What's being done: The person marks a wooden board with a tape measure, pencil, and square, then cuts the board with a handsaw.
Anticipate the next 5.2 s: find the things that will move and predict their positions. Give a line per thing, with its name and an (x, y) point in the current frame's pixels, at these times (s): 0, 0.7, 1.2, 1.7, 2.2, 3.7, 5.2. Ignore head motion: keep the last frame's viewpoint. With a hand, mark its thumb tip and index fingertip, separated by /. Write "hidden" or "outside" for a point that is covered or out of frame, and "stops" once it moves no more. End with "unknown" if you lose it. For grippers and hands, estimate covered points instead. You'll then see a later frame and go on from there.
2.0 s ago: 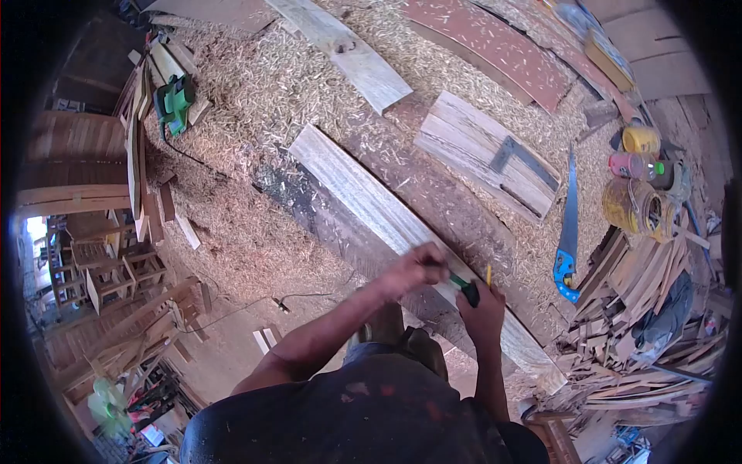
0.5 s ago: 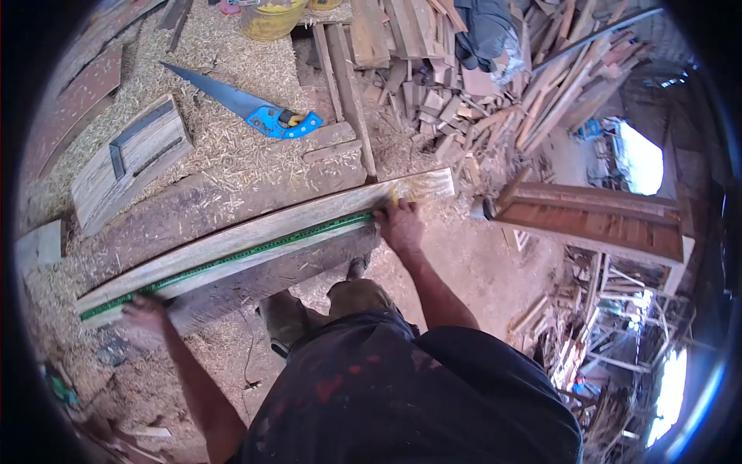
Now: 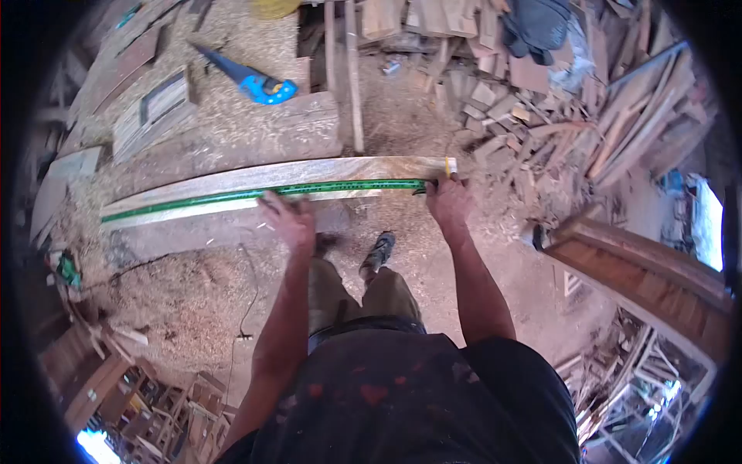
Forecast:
black tape measure with green tape: (429, 187) (436, 215) (438, 246) (434, 245) (446, 232) (478, 204) (476, 198)
yellow pencil: (448, 168) (447, 187) (446, 201) (442, 202) hidden hidden (416, 186)
left hand: (305, 195)/(266, 189) (181, 199)/(183, 198) (168, 222)/(174, 217) (175, 220)/(175, 219) (198, 218)/(193, 222) (446, 186)/(455, 186) (449, 190)/(444, 184)
right hand: (432, 189)/(443, 184) (438, 206)/(448, 201) (435, 226)/(448, 225) (432, 227)/(444, 225) (435, 222)/(447, 225) (432, 179)/(430, 172) (407, 192)/(402, 187)

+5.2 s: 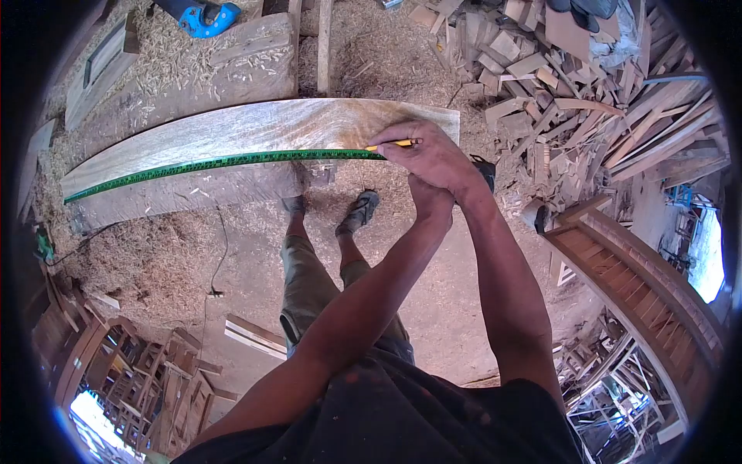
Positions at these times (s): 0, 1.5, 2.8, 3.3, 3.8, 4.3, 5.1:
black tape measure with green tape: (483, 174) (462, 192) (454, 174) (463, 142) (475, 135) (484, 135) (484, 134)
yellow pencil: (394, 145) (474, 174) hidden (469, 113) (496, 105) (410, 115) (394, 114)
left hand: (446, 155)/(439, 146) (441, 172)/(459, 179) (107, 173)/(109, 162) (299, 113)/(324, 110) (444, 116)/(464, 120) (444, 120)/(458, 121) (447, 122)/(460, 124)
right hand: (380, 154)/(373, 145) (453, 211)/(460, 174) (457, 186)/(449, 156) (453, 149)/(451, 123) (475, 143)/(483, 115) (399, 110)/(393, 100) (385, 117)/(379, 106)

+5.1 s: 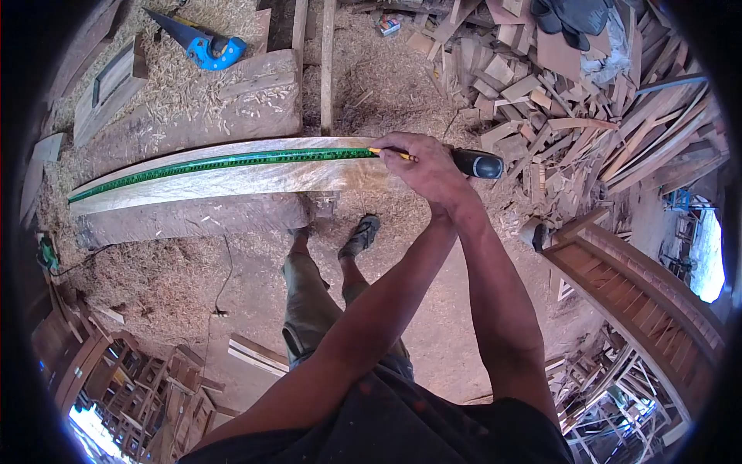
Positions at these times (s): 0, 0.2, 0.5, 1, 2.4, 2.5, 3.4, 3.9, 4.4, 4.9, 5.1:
black tape measure with green tape: (478, 164) (479, 164) (480, 163) (482, 163) (276, 254) (252, 233) (173, 115) stops
yellow pencil: (393, 153) (393, 152) (393, 152) (392, 147) hidden hidden (199, 132) (378, 270) (384, 264) (391, 258) (392, 251)
metal try square: (106, 72) (106, 72) (106, 72) (106, 72) (106, 72) (106, 72) (110, 73) (342, 164) (356, 180) stops
left hand: (442, 156)/(455, 157) (443, 157)/(455, 157) (444, 159)/(456, 158) (446, 155)/(459, 154) (112, 157)/(131, 145) (115, 146)/(136, 138) (105, 93)/(101, 97) (315, 134)/(329, 110) (349, 140)/(349, 118) stops
right hand: (385, 156)/(379, 145) (385, 155)/(379, 145) (386, 155)/(380, 145) (380, 151)/(377, 142) (261, 266)/(276, 242) (230, 248)/(248, 226) (186, 171)/(190, 132) (359, 284)/(369, 268) (392, 277)/(398, 262) (389, 263)/(393, 247) (391, 258)/(395, 238)

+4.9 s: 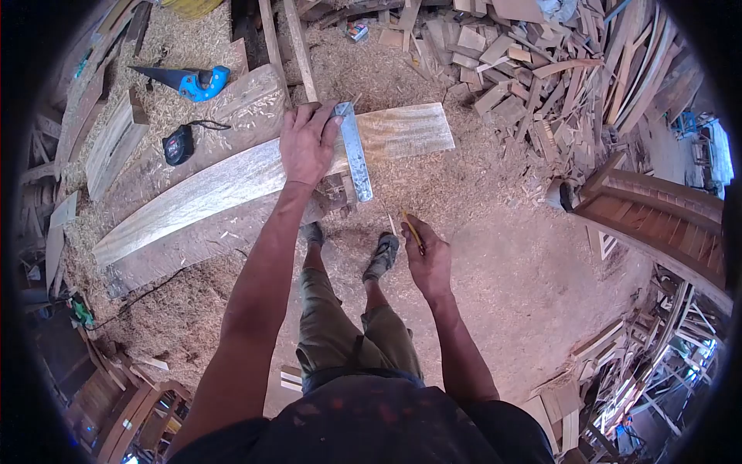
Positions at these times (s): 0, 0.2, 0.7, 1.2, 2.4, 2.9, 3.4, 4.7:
long pale wooden board: (264, 171) (264, 171) (264, 171) (264, 171) (264, 171) (264, 171) (264, 171) (230, 154)
yellow pencil: (412, 230) (410, 219) (397, 185) (386, 147) (387, 196) hidden hidden hidden
metal try square: (354, 146) (354, 146) (353, 145) (353, 145) (352, 145) (163, 104) (104, 140) (104, 140)
handsaw with blue handle: (183, 80) (183, 80) (183, 80) (183, 80) (183, 80) (183, 80) (183, 80) (306, 97)
left hand: (339, 119)/(334, 102) (338, 120)/(334, 103) (339, 119)/(335, 100) (337, 118)/(334, 101) (340, 120)/(333, 102) (139, 115)/(138, 119) (175, 151)/(167, 121) (158, 214)/(136, 172)
right hand: (411, 235)/(411, 218) (410, 226)/(410, 206) (402, 203)/(402, 181) (390, 160)/(389, 140) (389, 219)/(389, 187) unknown

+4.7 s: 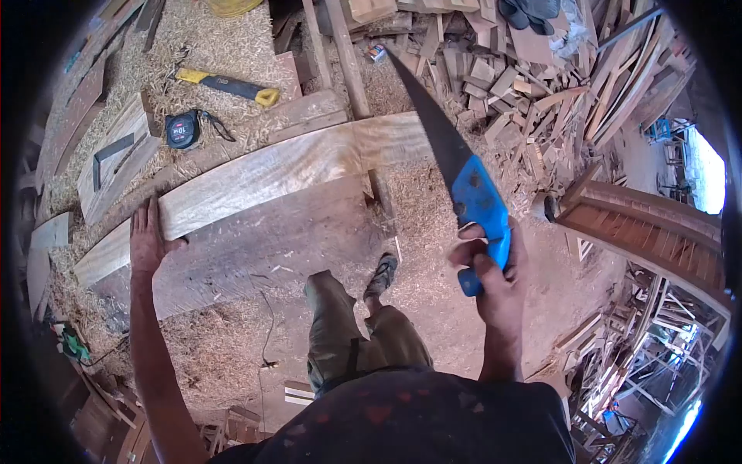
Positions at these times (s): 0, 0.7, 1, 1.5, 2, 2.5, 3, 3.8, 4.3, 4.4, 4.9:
long pale wooden board: (257, 176) (259, 183) (259, 179) (249, 182) (240, 186) stops
handsaw with blue handle: (461, 174) (403, 182) (395, 173) (391, 160) (367, 117) (359, 102) (355, 97) (416, 225) (419, 236) (398, 194) (400, 195)
left hand: (180, 245)/(152, 196) (342, 119)/(318, 103) (354, 117)/(321, 103) (352, 118)/(320, 104) (354, 117)/(324, 108) (339, 110)/(326, 109) stops
right hand: (482, 255)/(485, 218) (409, 236)/(425, 202) (414, 225)/(418, 199) (419, 214)/(415, 196) (390, 159)/(389, 164) (372, 124)/(374, 130) (367, 115)/(373, 128) (442, 277)/(436, 266) (445, 280)/(439, 274) (426, 240)/(421, 236) (423, 242)/(423, 235)

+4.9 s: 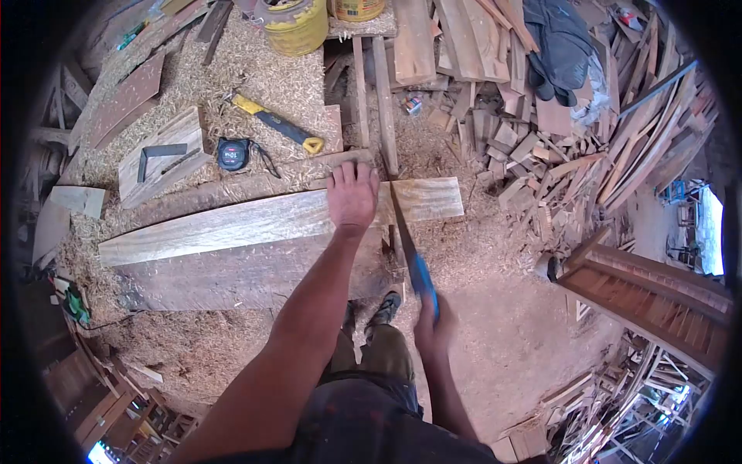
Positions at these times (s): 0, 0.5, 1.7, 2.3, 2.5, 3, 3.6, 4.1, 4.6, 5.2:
handsaw with blue handle: (412, 255) (410, 259) (391, 173) (409, 242) (410, 258) (410, 256) (395, 188) stops
right hand: (424, 295)/(425, 288) (421, 293)/(419, 289) (400, 209)/(401, 216) (419, 276)/(418, 275) (421, 294)/(418, 291) (420, 293)/(417, 289) (405, 222)/(405, 224) (403, 224)/(404, 224) (403, 219)/(401, 223) (400, 218)/(401, 220)

